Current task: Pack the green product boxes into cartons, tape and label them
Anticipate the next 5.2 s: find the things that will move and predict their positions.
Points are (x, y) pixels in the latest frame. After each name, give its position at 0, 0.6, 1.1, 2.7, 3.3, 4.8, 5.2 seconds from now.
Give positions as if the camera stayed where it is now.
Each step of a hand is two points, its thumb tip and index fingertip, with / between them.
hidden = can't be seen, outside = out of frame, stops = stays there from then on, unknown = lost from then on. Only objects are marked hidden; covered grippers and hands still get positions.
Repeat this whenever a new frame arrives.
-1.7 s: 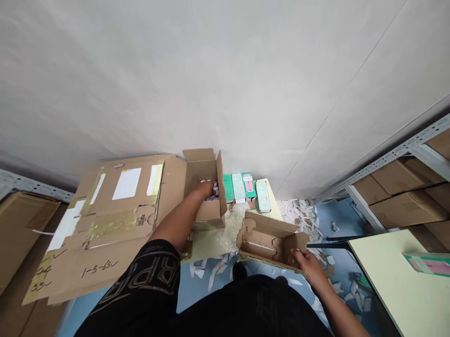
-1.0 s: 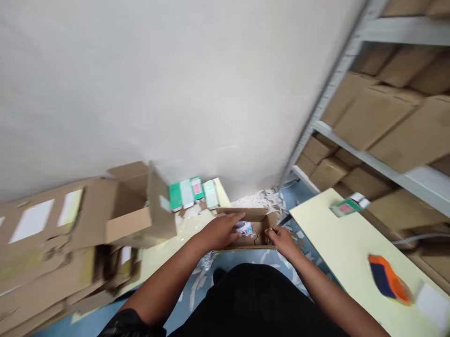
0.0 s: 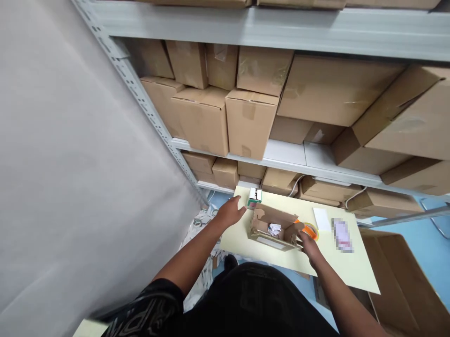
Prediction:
small cardboard carton: (274, 229) (318, 221) (318, 221) (282, 229) (263, 269) outside outside
green product box: (254, 198) (252, 192) (274, 224) (273, 237) (251, 245) outside outside
crumpled white paper wad: (274, 229) (279, 227) hidden (278, 225) hidden outside outside
left hand: (246, 207)/(242, 197) (254, 190)/(250, 183) (268, 227)/(260, 202) (254, 226)/(256, 226) (212, 294)/(219, 286) unknown
right hand: (299, 230)/(295, 234) (310, 240)/(306, 241) (301, 231)/(298, 220) (293, 233)/(292, 243) (268, 234)/(274, 243) outside outside

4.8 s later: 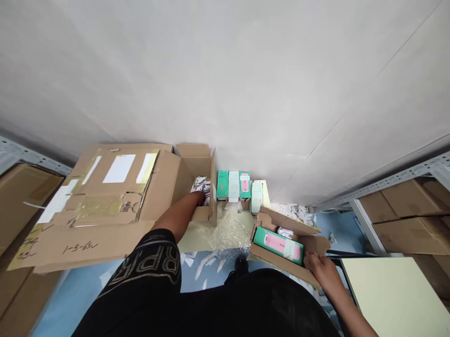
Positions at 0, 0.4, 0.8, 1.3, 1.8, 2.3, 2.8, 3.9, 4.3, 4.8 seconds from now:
small cardboard carton: (287, 243) (291, 242) (292, 242) (329, 268) outside outside (444, 331) outside outside outside
green product box: (278, 245) (283, 243) (285, 242) (331, 278) outside (434, 333) (431, 329) hidden hidden hidden
crumpled white paper wad: hidden (205, 188) (235, 187) (352, 279) outside (444, 333) (438, 326) hidden hidden hidden
right hand: (309, 252)/(306, 265) (313, 251)/(312, 265) (315, 249)/(314, 261) (356, 289)/(351, 301) outside outside outside outside outside outside

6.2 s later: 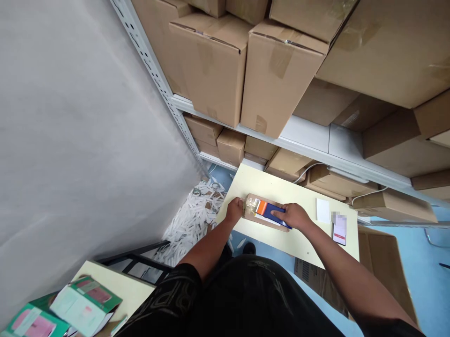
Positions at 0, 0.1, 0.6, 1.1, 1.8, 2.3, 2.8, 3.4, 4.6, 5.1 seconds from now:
orange and blue tape dispenser: (271, 213) (270, 211) (270, 210) (296, 219) (307, 225) (304, 220) (304, 218) (302, 217) (291, 281) (333, 298)
left hand: (242, 199)/(243, 205) (244, 199)/(244, 204) (254, 197)/(254, 190) (255, 196)/(255, 192) (256, 196)/(255, 193) (254, 195)/(249, 188) (251, 213)/(247, 201) (250, 230)/(252, 218) (290, 249)/(281, 248) (319, 276)/(311, 279)
right hand: (271, 212)/(281, 218) (270, 210)/(279, 216) (268, 209)/(278, 213) (292, 218)/(304, 224) (303, 221)/(312, 229) (304, 220)/(304, 229) (289, 228)/(286, 220) (300, 226)/(301, 223) (291, 281)/(293, 291) (326, 294)/(323, 302)

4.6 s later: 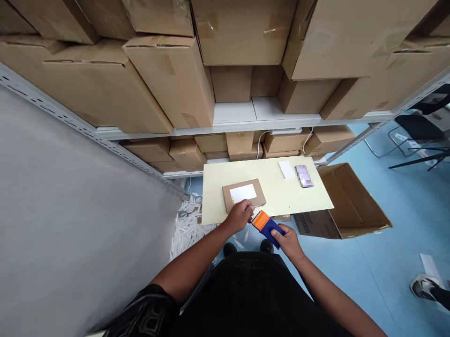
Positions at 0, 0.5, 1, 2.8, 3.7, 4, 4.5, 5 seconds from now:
small cardboard carton: (243, 196) (243, 196) (243, 196) (241, 196) (248, 191) (250, 188) (248, 193) (253, 194)
orange and blue tape dispenser: (268, 228) (303, 224) (309, 226) hidden (272, 205) (271, 221) (278, 204) (276, 196)
left hand: (257, 205)/(253, 210) (290, 214)/(286, 221) (279, 195)/(278, 199) (225, 217)/(229, 199) (259, 211)/(251, 192) (268, 205)/(255, 190) (257, 206)/(253, 188) (255, 219)/(255, 199)
right hand: (271, 230)/(278, 238) (302, 224)/(305, 233) (307, 221)/(308, 233) unknown

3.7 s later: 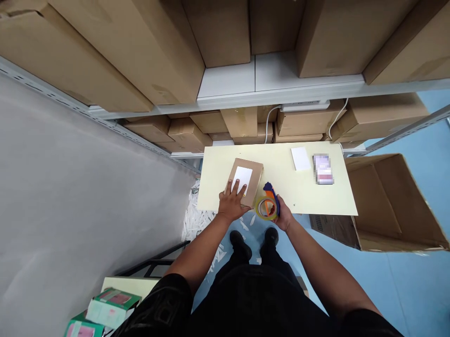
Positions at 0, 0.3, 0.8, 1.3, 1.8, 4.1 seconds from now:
orange and blue tape dispenser: (269, 203) (263, 221) (275, 203) (275, 193) (268, 216) (294, 211)
left hand: (252, 208)/(246, 185) (262, 203)/(251, 183) (250, 202)/(249, 181) (245, 216)/(249, 193) (257, 210)/(250, 190) (257, 205)/(253, 185)
right hand: (275, 198)/(266, 202) (272, 214)/(261, 216) (280, 197)/(271, 202) (280, 185)/(271, 189) (278, 209)/(267, 209) (300, 204)/(296, 213)

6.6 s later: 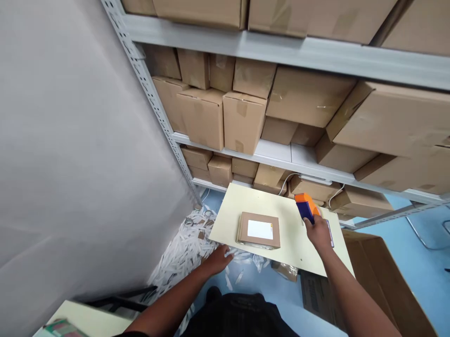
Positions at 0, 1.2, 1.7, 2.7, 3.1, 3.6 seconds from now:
small cardboard carton: (259, 230) (261, 228) (252, 234) (264, 209) stops
orange and blue tape dispenser: (307, 208) (299, 147) stops
left hand: (232, 255)/(230, 254) (246, 219)/(241, 221) (235, 234)/(235, 231) (301, 221)/(299, 219) (311, 222)/(311, 221) (310, 218)/(308, 219)
right hand: (306, 217)/(308, 219) (275, 232)/(274, 230) (269, 227)/(268, 232) unknown

